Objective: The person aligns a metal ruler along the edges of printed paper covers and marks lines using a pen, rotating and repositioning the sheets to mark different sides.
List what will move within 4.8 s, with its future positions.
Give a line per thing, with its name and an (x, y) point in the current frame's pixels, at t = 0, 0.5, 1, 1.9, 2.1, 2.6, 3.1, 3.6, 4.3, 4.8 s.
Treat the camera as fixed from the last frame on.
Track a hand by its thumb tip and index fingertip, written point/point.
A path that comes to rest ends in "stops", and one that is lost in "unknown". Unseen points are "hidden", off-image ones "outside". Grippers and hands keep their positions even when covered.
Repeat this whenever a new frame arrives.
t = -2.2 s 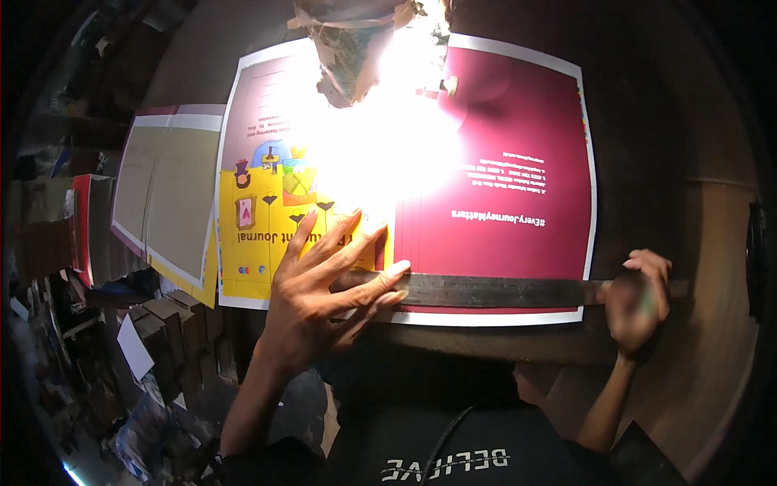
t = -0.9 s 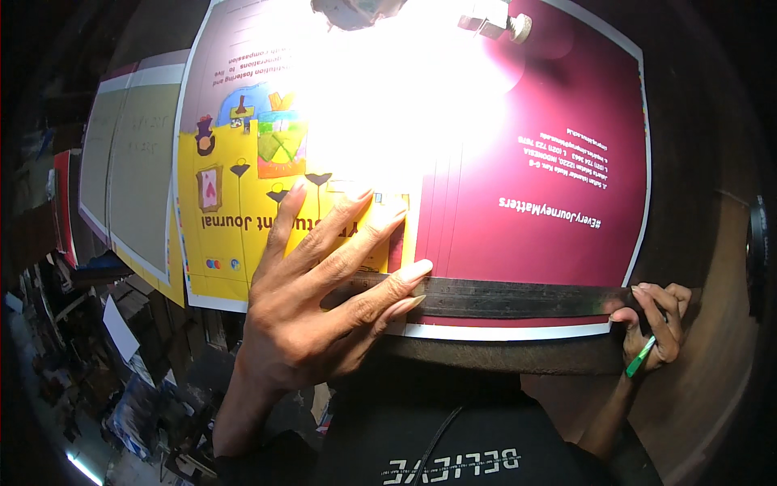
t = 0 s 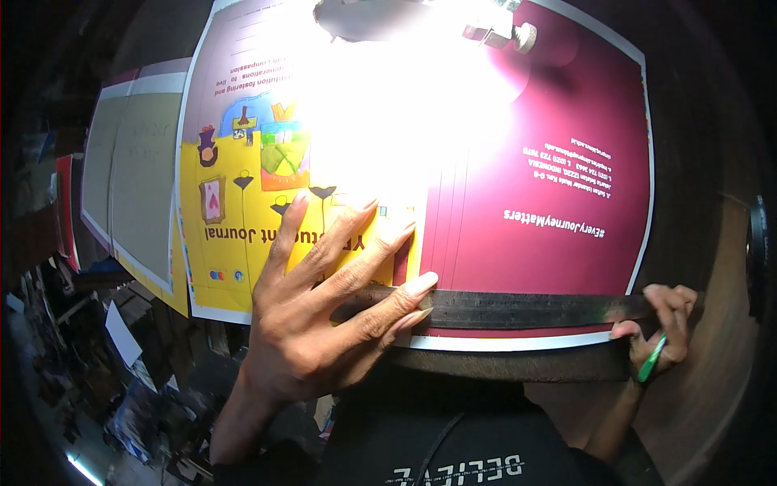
magenta and yellow printed journal cover: (435, 164) (435, 164) (435, 164) (435, 164) (435, 164) (435, 164) (381, 129) (437, 83) (477, 75) (533, 64)
metal ruler: (532, 311) (496, 312) (482, 324) (484, 333) (485, 332) (493, 316) (566, 320) (650, 371) (672, 125) (693, 240)
green and white pen: (654, 356) (690, 294) (682, 279) (685, 296) (683, 306) (680, 280) (640, 329) (664, 445) (704, 228) (697, 342)
left hand: (402, 319)/(419, 291) (350, 294)/(357, 275) (350, 302)/(339, 280) (355, 310)/(329, 282) (358, 310)/(330, 281) (360, 301)/(342, 274) (600, 178)/(634, 120) (551, 259)/(517, 248) (397, 301)/(231, 202) (450, 287)/(273, 242)
right hand: (627, 324)/(653, 290) (646, 318)/(668, 294) (625, 307)/(648, 293) (627, 314)/(648, 294) (623, 316)/(631, 311) (615, 296)/(639, 295) (632, 324)/(644, 312) (655, 424)/(668, 419) (695, 224)/(701, 225) (692, 329)/(698, 317)

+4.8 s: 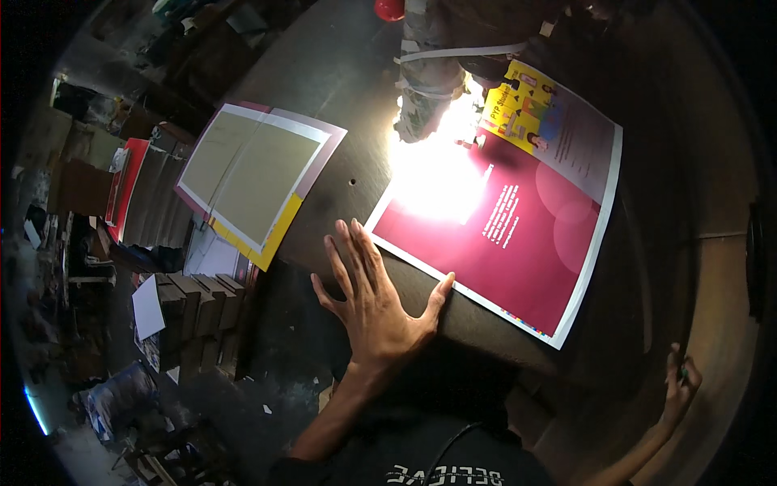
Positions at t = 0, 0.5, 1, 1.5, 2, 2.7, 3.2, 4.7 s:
metal ruler: (668, 286) (475, 275) (450, 281) (447, 286) (455, 295) (467, 298) (469, 297) (438, 297)
green and white pen: (682, 375) (582, 374) (565, 373) (565, 372) (557, 372) (565, 382) stops
left hand: (446, 286)/(353, 229) (442, 274)/(344, 219) (446, 283)/(368, 223) stops
right hand: (674, 363)/(681, 354) (560, 354)/(572, 316) (541, 351)/(554, 320) (539, 354)/(551, 324) (529, 358)/(545, 327) (535, 360)/(552, 342) (536, 361)/(554, 336) (549, 356)/(561, 340)

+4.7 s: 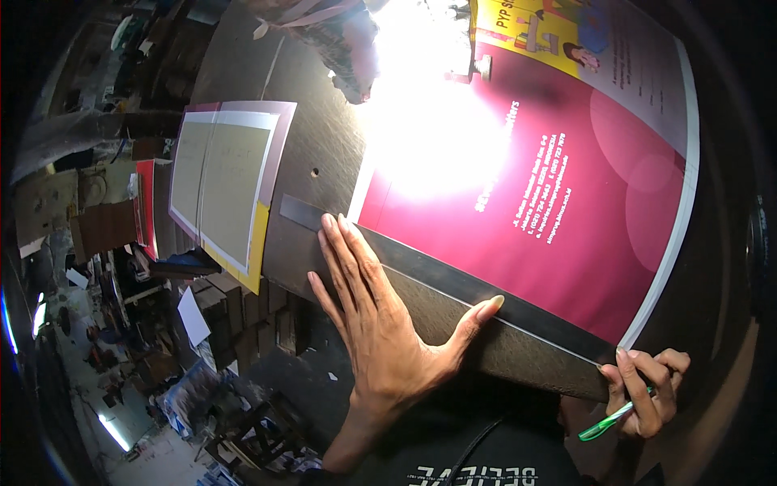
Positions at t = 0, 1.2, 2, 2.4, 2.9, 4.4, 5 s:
magenta and yellow printed journal cover: (546, 79) (546, 79) (546, 79) (546, 79) (546, 79) (546, 79) (528, 94)
metal ruler: (467, 289) (501, 313) (499, 311) (468, 285) (453, 274) (492, 330) (736, 226)
green and white pen: (617, 414) (618, 412) (620, 411) (655, 315) (459, 189) (609, 399) (737, 342)
right hand: (605, 370)/(621, 353) (588, 378)/(609, 360) (590, 374)/(609, 359) (687, 319)/(615, 292) (399, 220)/(396, 207) (607, 388)/(623, 383) (738, 323)/(733, 331)

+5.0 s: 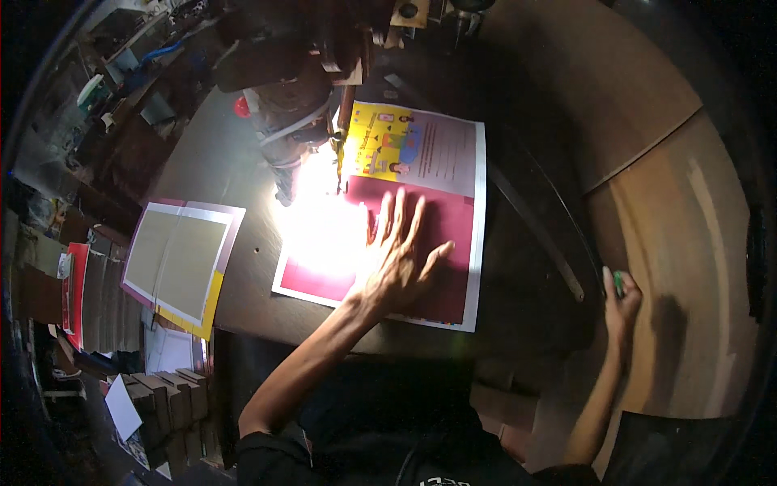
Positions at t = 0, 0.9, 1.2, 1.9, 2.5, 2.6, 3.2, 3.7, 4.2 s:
magenta and yellow printed journal cover: (382, 194) (373, 329) (368, 318) (376, 313) stops
metal ruler: (571, 219) (582, 179) (462, 288) (443, 306) (445, 312) stops
green and white pen: (618, 284) (637, 244) (572, 249) (579, 257) (586, 260) stops
left hand: (444, 249)/(417, 198) (359, 344)/(325, 275) (344, 314)/(325, 263) (347, 323)/(353, 299) (350, 330)/(354, 305) (350, 324)/(355, 300) (353, 331)/(356, 307) stops
right hand: (608, 274)/(609, 283) (614, 221)/(625, 242) (539, 252)/(568, 247) (547, 263)/(573, 254) (554, 263)/(577, 255) (551, 262)/(576, 255) (554, 263)/(579, 254) stops

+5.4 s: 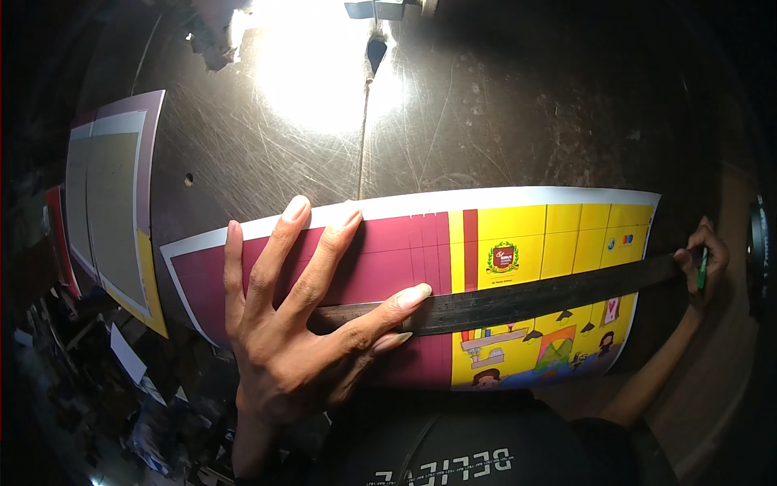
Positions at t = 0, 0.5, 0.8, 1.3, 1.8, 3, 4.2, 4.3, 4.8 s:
magenta and yellow printed journal cover: (437, 313) (443, 314) (459, 254) (471, 189) stops
metal ruler: (537, 298) (533, 295) (580, 240) (571, 331) (558, 333) (554, 335) (558, 338) (559, 339) (556, 332)
green and white pen: (703, 269) (706, 272) (722, 299) (691, 313) (693, 314) (695, 313) (699, 315) (699, 316) (705, 316)
left hand: (396, 331)/(401, 294) (343, 349)/(324, 291) (319, 232)/(312, 129) (421, 361)/(446, 319) (411, 370)/(423, 340) (418, 371)/(430, 337) (425, 376)/(428, 342) (430, 382)/(428, 341) unknown
right hand: (677, 250)/(694, 252) (689, 254)/(700, 255) (712, 280)/(715, 289) (667, 293)/(687, 301) (669, 296)/(686, 296) (670, 296)/(688, 297) (672, 300)/(690, 298) (675, 299)/(692, 299) (682, 300)/(697, 301)

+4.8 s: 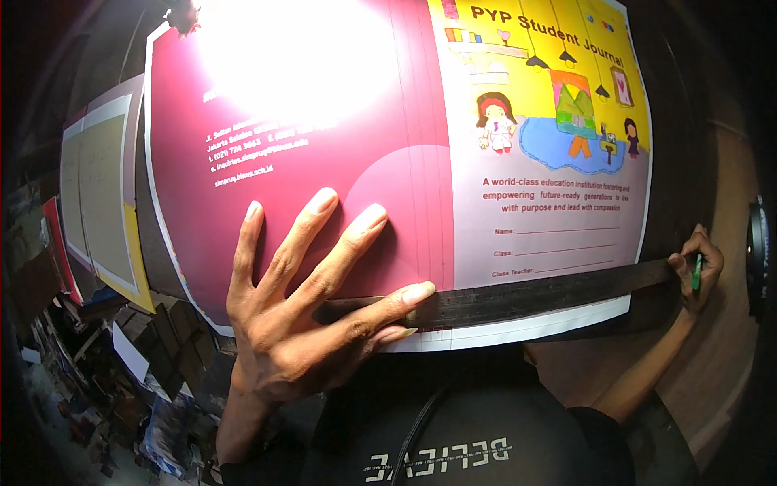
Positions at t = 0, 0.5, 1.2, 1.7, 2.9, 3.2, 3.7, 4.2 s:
magenta and yellow printed journal cover: (431, 148) (386, 153) (357, 198) (306, 308) (317, 305) stops
metal ruler: (540, 294) (549, 246) (606, 98) (540, 203) (513, 230) (513, 230) (508, 233) (505, 233)
green and white pen: (697, 272) (693, 272) (700, 225) (672, 178) (625, 272) (682, 219) (566, 182) (548, 172)
right hand: (670, 255)/(687, 257) (678, 256)/(687, 262) (692, 197)/(688, 225) (638, 165)/(662, 168) (570, 241)/(592, 198) (716, 232)/(678, 192) (457, 238)/(491, 201) (446, 232)/(463, 201)

